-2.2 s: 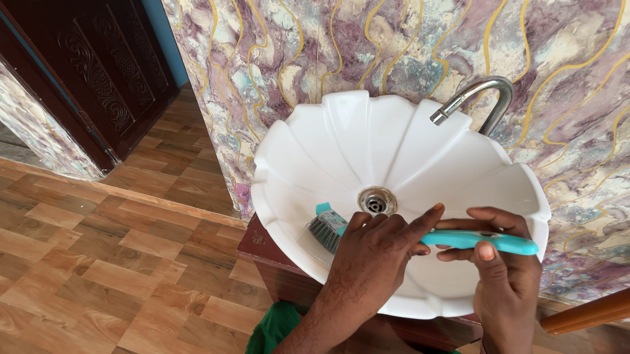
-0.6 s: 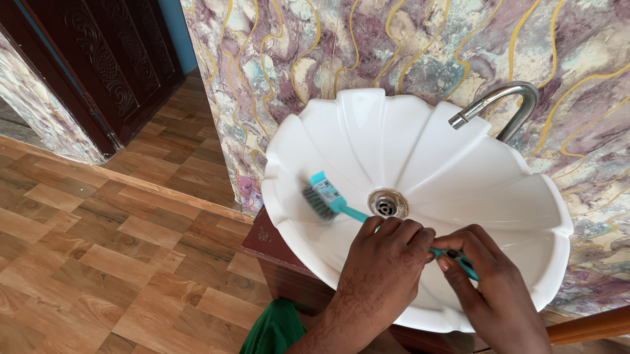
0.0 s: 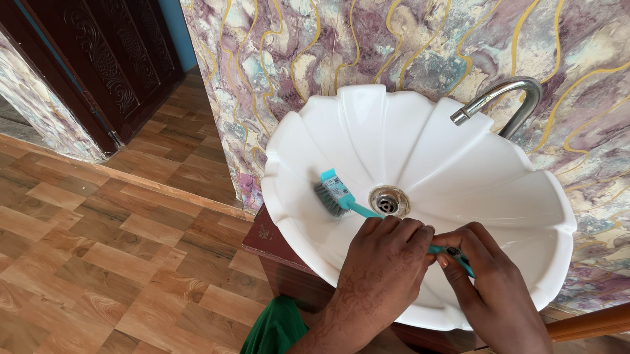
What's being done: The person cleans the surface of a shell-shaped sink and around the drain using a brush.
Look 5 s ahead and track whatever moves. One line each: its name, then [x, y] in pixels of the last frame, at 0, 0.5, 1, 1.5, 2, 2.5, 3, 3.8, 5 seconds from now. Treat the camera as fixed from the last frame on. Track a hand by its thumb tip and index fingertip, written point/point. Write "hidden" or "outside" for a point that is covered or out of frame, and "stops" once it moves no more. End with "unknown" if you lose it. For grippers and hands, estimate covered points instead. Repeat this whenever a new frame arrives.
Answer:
turquoise scrub brush: [394, 227] [388, 229] [387, 229] [405, 260] [399, 241] [403, 256] [412, 272] [384, 261] [424, 248]
left hand: [432, 263]/[427, 235] [434, 268]/[425, 235] [434, 263]/[428, 232] [445, 294]/[438, 267] [433, 268]/[432, 239] [444, 293]/[433, 265] [448, 298]/[434, 276] [392, 269]/[400, 259] [424, 263]/[438, 250]
right hand: [440, 257]/[437, 243] [440, 258]/[434, 244] [440, 257]/[435, 242] [462, 323]/[445, 282] [452, 283]/[439, 256] [468, 302]/[463, 275] [491, 320]/[490, 282] [479, 288]/[475, 282] [462, 282]/[438, 255]

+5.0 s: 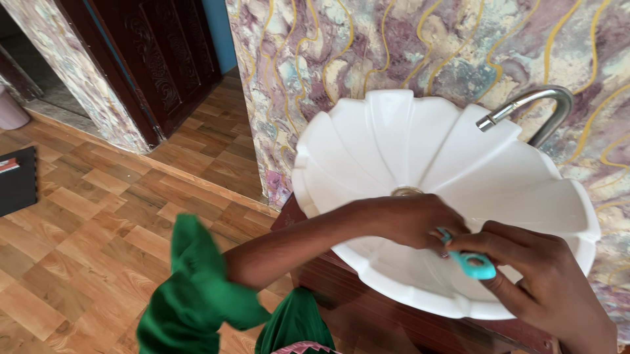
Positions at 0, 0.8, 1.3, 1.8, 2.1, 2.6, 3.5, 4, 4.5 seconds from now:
turquoise scrub brush: [445, 238] [471, 200] [474, 210] [492, 238] [499, 242] [480, 229] [511, 255] [533, 261] [534, 245]
left hand: [444, 254]/[458, 242] [460, 208]/[465, 206] [459, 226]/[456, 214] [472, 248]/[479, 238] [480, 249]/[486, 241] [467, 239]/[470, 229] [497, 262]/[500, 251] [516, 261]/[532, 256] [514, 247]/[529, 246]
right hand: [480, 272]/[458, 244] [486, 245]/[500, 209] [512, 233]/[511, 210] [568, 243]/[560, 229] [610, 287]/[579, 274] [614, 308]/[586, 287] [595, 303]/[604, 276] [582, 306]/[584, 284] [582, 314]/[585, 297]

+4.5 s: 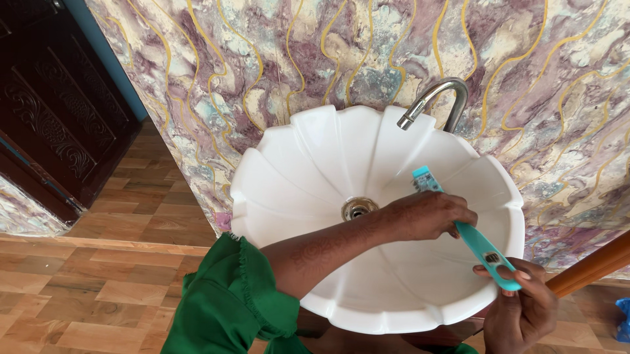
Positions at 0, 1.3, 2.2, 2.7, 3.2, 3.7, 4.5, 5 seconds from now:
turquoise scrub brush: [463, 227] [485, 206] [425, 189] [441, 160] [437, 163] [449, 166] [450, 168] [461, 162]
left hand: [449, 231]/[461, 228] [466, 240]/[503, 194] [427, 212]/[453, 185] [438, 229]/[464, 177] [445, 242]/[462, 183] [449, 241]/[476, 184] [451, 246]/[481, 189] [454, 246]/[490, 192]
right hand: [512, 282]/[510, 266] [527, 248]/[550, 251] [454, 210]/[449, 180] [476, 182]/[473, 163] [475, 189]/[470, 172] [488, 186]/[485, 172] [493, 190]/[491, 176] [508, 191]/[505, 181]

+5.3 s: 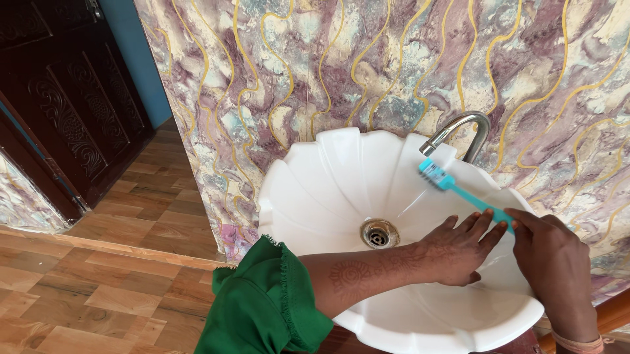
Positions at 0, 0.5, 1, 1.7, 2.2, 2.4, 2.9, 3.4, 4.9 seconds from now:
turquoise scrub brush: [471, 199] [465, 203] [450, 207] [381, 160] [374, 175] [374, 204] [375, 218] [388, 230] [411, 236]
left hand: [471, 280]/[502, 224] [476, 264]/[493, 230] [471, 249]/[486, 221] [410, 198]/[412, 167] [410, 209]/[404, 181] [411, 213]/[399, 197] [383, 214]/[390, 196] [397, 229]/[395, 219] [421, 246]/[403, 246]
right hand: [517, 223]/[511, 210] [512, 226]/[505, 213] [498, 232]/[496, 223] [422, 182]/[417, 167] [416, 195]/[412, 185] [416, 208]/[407, 193] [416, 213]/[405, 202] [429, 211]/[416, 201] [445, 215]/[425, 209]

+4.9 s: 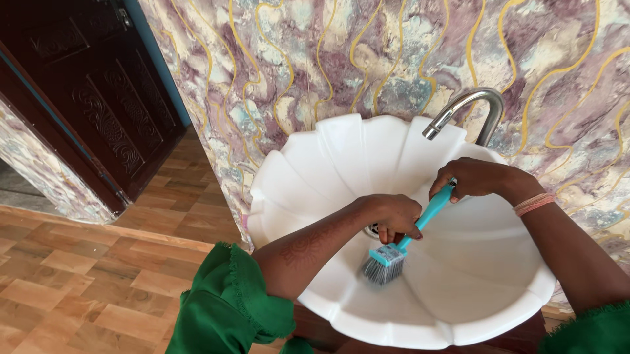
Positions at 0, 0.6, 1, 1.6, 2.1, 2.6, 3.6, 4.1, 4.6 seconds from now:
turquoise scrub brush: [413, 230] [396, 212] [373, 214] [361, 197] [359, 190] [356, 181] [387, 199] [397, 202] [400, 203]
left hand: [421, 242]/[403, 241] [386, 229]/[385, 219] [390, 233]/[383, 218] [379, 217]/[375, 199] [373, 208]/[369, 194] [366, 196]/[362, 184] [405, 209]/[397, 199] [415, 211]/[403, 203] [418, 210]/[408, 201]
right hand: [454, 207]/[432, 200] [437, 216]/[426, 207] [414, 225]/[410, 215] [412, 214]/[410, 201] [417, 217]/[402, 198] [413, 202]/[397, 184] [446, 193]/[428, 183] [456, 183]/[433, 182] [457, 185]/[435, 178]

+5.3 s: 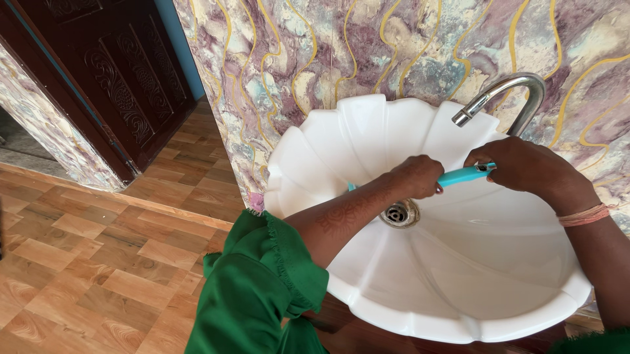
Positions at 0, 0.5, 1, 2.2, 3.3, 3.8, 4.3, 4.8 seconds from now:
turquoise scrub brush: [419, 185] [426, 201] [429, 194] [370, 130] [372, 123] [365, 129] [394, 117] [400, 111]
left hand: [440, 192]/[431, 183] [444, 210]/[438, 202] [435, 203]/[437, 198] [380, 147]/[383, 140] [378, 143]/[381, 135] [374, 133]/[377, 131] [393, 119]/[399, 118] [399, 115]/[414, 100]
right hand: [490, 180]/[470, 168] [496, 206]/[469, 180] [487, 220]/[466, 195] [415, 164]/[420, 158] [400, 144]/[400, 130] [403, 141]/[404, 133] [418, 120]/[425, 108] [425, 119]/[427, 110]

